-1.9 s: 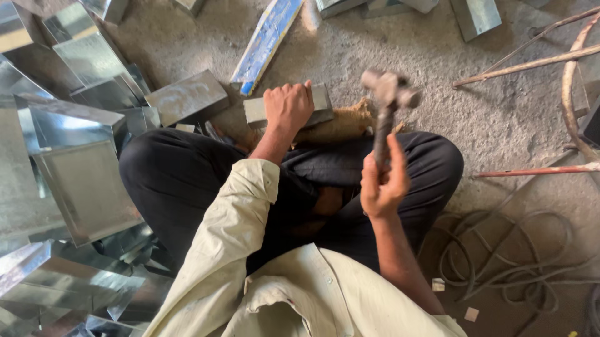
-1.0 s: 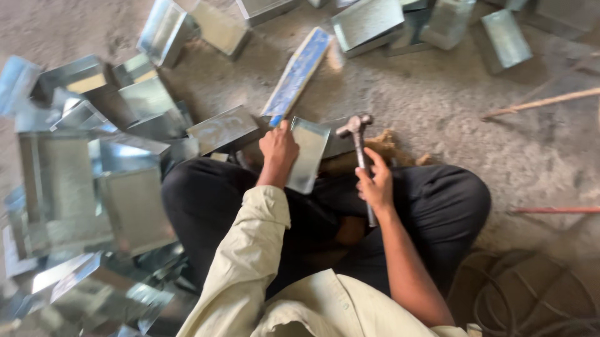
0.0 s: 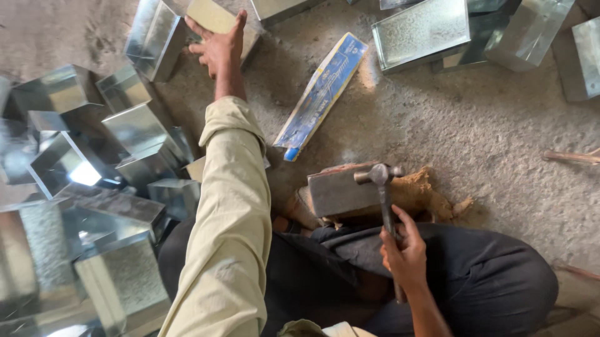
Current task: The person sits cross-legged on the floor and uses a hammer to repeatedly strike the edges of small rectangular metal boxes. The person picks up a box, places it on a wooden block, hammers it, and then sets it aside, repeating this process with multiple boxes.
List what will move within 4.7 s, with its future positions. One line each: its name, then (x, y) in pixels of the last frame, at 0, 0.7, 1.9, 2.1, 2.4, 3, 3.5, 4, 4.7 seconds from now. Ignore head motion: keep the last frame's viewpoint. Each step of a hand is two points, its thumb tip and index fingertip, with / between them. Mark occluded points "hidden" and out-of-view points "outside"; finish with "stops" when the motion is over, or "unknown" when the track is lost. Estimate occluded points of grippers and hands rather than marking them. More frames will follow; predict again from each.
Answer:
ball-peen hammer: (387, 211) (377, 230) (389, 235) (397, 233) (403, 252) (465, 281) (423, 261) (407, 319) (387, 282)
small rectangular metal box: (223, 30) (221, 113) (343, 227) (343, 224) (342, 222) (337, 217) (335, 223) (363, 190) (366, 204)
left hand: (244, 16)/(182, 17) (223, 89)/(224, 99) (339, 209)/(345, 184) (338, 203)/(356, 191) (329, 204)/(357, 191) (354, 210)/(360, 198) (350, 207)/(355, 198) (348, 193)/(345, 179) (348, 202)/(345, 186)
right hand: (383, 233)/(393, 208) (375, 247)/(383, 221) (383, 254)/(397, 227) (386, 245)/(398, 221) (397, 273)/(417, 249) (442, 310)/(476, 287) (416, 279)/(430, 245) outside/(425, 328) (390, 314)/(396, 271)

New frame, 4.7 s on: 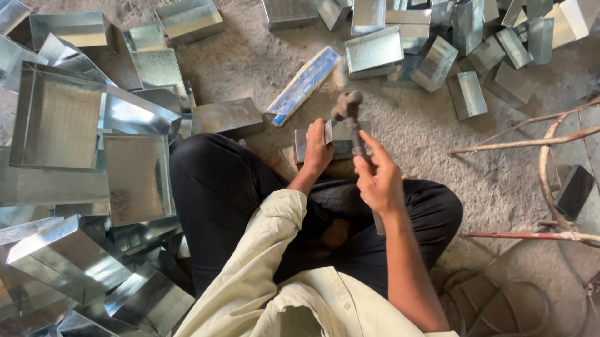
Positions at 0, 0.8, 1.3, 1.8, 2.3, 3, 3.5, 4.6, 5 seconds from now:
ball-peen hammer: (357, 140) (390, 161) (416, 160) (391, 167) (371, 165) (375, 171) (378, 168) (385, 146) (393, 158)
small rectangular metal box: (341, 137) (320, 144) (323, 128) (323, 128) (317, 141) (309, 124) (308, 143) (316, 138) (345, 134)
left hand: (328, 141)/(328, 122) (331, 131)/(334, 121) (344, 150)/(332, 138) (343, 143)/(332, 140) (339, 123)/(324, 136) (338, 125)/(319, 127) (328, 138)/(335, 130) (331, 135)/(333, 127) (332, 143)/(332, 124)
right hand: (358, 161)/(363, 135) (385, 174)/(396, 155) (401, 186)/(424, 167) (384, 189)/(396, 167) (372, 181)/(381, 161) (371, 184)/(380, 167) (372, 183)/(382, 166) (377, 165)/(387, 144) (387, 185)/(402, 158)

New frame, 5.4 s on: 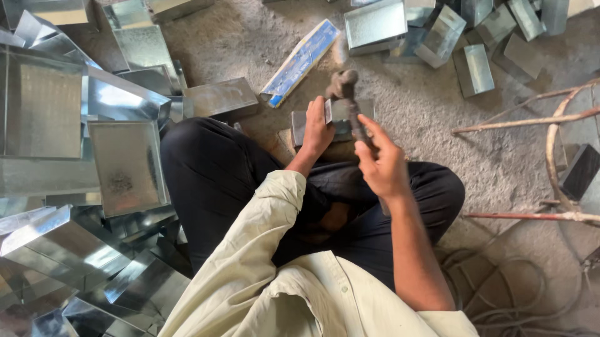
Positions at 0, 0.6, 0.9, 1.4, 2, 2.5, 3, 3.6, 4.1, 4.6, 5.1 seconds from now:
ball-peen hammer: (355, 120) (374, 131) (395, 134) (376, 137) (384, 145) (362, 155) (457, 160) (393, 143) (387, 147) (374, 162) (369, 152)
small rectangular metal box: (343, 117) (339, 116) (318, 124) (316, 121) (316, 116) (318, 109) (315, 118) (315, 123) (316, 123) (332, 116) (334, 116)
left hand: (328, 121)/(328, 104) (334, 114)/(335, 100) (334, 115)/(334, 111) (331, 114)/(333, 109) (334, 111)/(332, 99) (334, 135)/(327, 127) (340, 106)/(326, 118) (339, 105)/(326, 120) (340, 106)/(326, 120) (309, 100)/(315, 119) (317, 103)/(319, 117)
right hand: (362, 145)/(367, 116) (373, 153)/(383, 125) (384, 158)/(397, 136) (375, 152)/(381, 131) (379, 160)/(388, 139) (360, 167)/(367, 149) (428, 192)/(463, 175) (386, 173)/(399, 152) (379, 171)/(391, 150) (371, 194)/(386, 168) (363, 180)/(376, 156)

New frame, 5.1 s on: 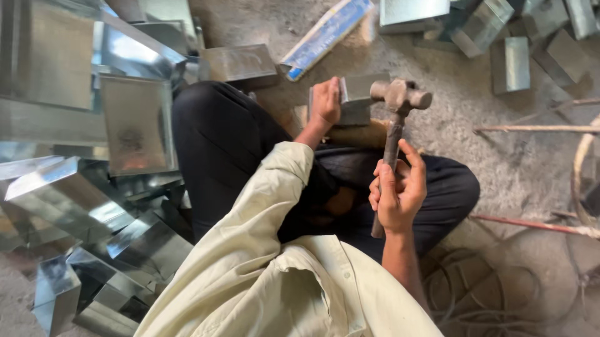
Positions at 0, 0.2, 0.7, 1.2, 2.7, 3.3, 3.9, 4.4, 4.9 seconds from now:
ball-peen hammer: (393, 139) (415, 146) (386, 142) (380, 145) (374, 142) (373, 130) (395, 125) (399, 124) (412, 125)
small rectangular metal box: (354, 96) (339, 96) (340, 105) (343, 60) hidden hidden hidden hidden hidden
small rectangular metal box: (238, 66) (238, 66) (238, 66) (238, 66) (332, 129) (329, 116) (339, 98) (336, 97) (362, 90)
left hand: (338, 82)/(338, 97) (357, 98)/(347, 103) (326, 97)/(326, 80) (327, 66)/(313, 61) (320, 114)/(333, 94) (330, 101)/(342, 87) (349, 92)/(351, 85) (347, 92)/(350, 86) (341, 99)/(343, 81)
right hand: (385, 168)/(400, 144) (400, 174)/(423, 149) (375, 151)/(391, 132) (369, 153)/(384, 132) (365, 151)/(380, 131) (369, 144)/(383, 124) (387, 137)/(403, 115) (390, 145)/(405, 125) (400, 155)/(420, 128)

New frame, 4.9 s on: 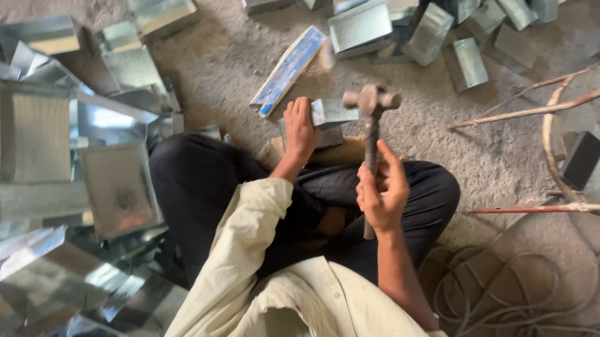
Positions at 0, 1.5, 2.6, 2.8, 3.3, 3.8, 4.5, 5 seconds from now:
ball-peen hammer: (371, 140) (369, 137) (369, 146) (358, 150) (441, 153) (409, 153) (362, 170) (341, 160)
small rectangular metal box: (325, 114) (304, 129) (304, 117) (305, 115) (306, 124) (308, 130) (325, 118) (316, 125)
left hand: (312, 125)/(311, 108) (316, 119)/(317, 114) (327, 142)/(316, 129) (324, 140)/(315, 129) (327, 104)/(313, 120) (328, 110)/(314, 126) (301, 107)/(305, 125) (303, 107)/(308, 126)
right hand: (365, 170)/(378, 142) (362, 155)/(374, 138) (359, 167)/(374, 149) (351, 167)/(364, 149) (408, 184)/(444, 168) (396, 184)/(415, 164) (356, 199)/(369, 174) (343, 184)/(349, 162)

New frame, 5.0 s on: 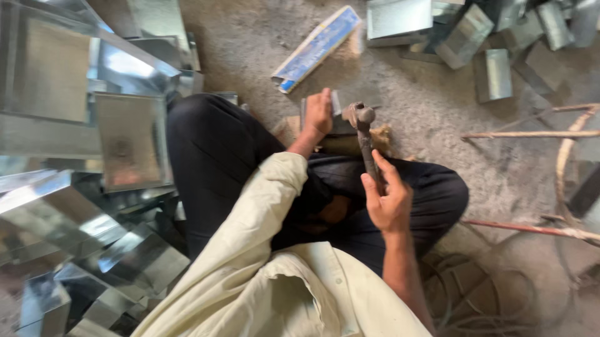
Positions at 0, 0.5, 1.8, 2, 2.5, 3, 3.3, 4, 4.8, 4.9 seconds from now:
ball-peen hammer: (367, 150) (369, 137) (380, 133) (418, 140) (401, 136) (411, 137) (401, 110) (366, 119) (451, 132) (413, 135)
small rectangular metal box: (345, 110) (311, 89) (319, 121) (329, 115) (326, 113) (355, 102) (348, 109) (347, 111) (325, 106) (325, 104)
left hand: (327, 89)/(329, 110) (328, 107)/(331, 95) (330, 108)/(346, 102) (343, 111)/(356, 96) (341, 107)/(343, 103) (337, 114)/(338, 95) (330, 112)/(331, 95) (334, 115)/(335, 95) (354, 135)/(341, 114) (347, 134)/(338, 116)
right hand: (366, 174)/(375, 152) (361, 154)/(377, 131) (376, 148)/(382, 137) (409, 156)/(416, 135) (394, 150)/(397, 135) (402, 152)/(408, 132) (383, 141)/(402, 117) (365, 137)/(372, 116) (427, 164)/(452, 148) (398, 158)/(413, 145)

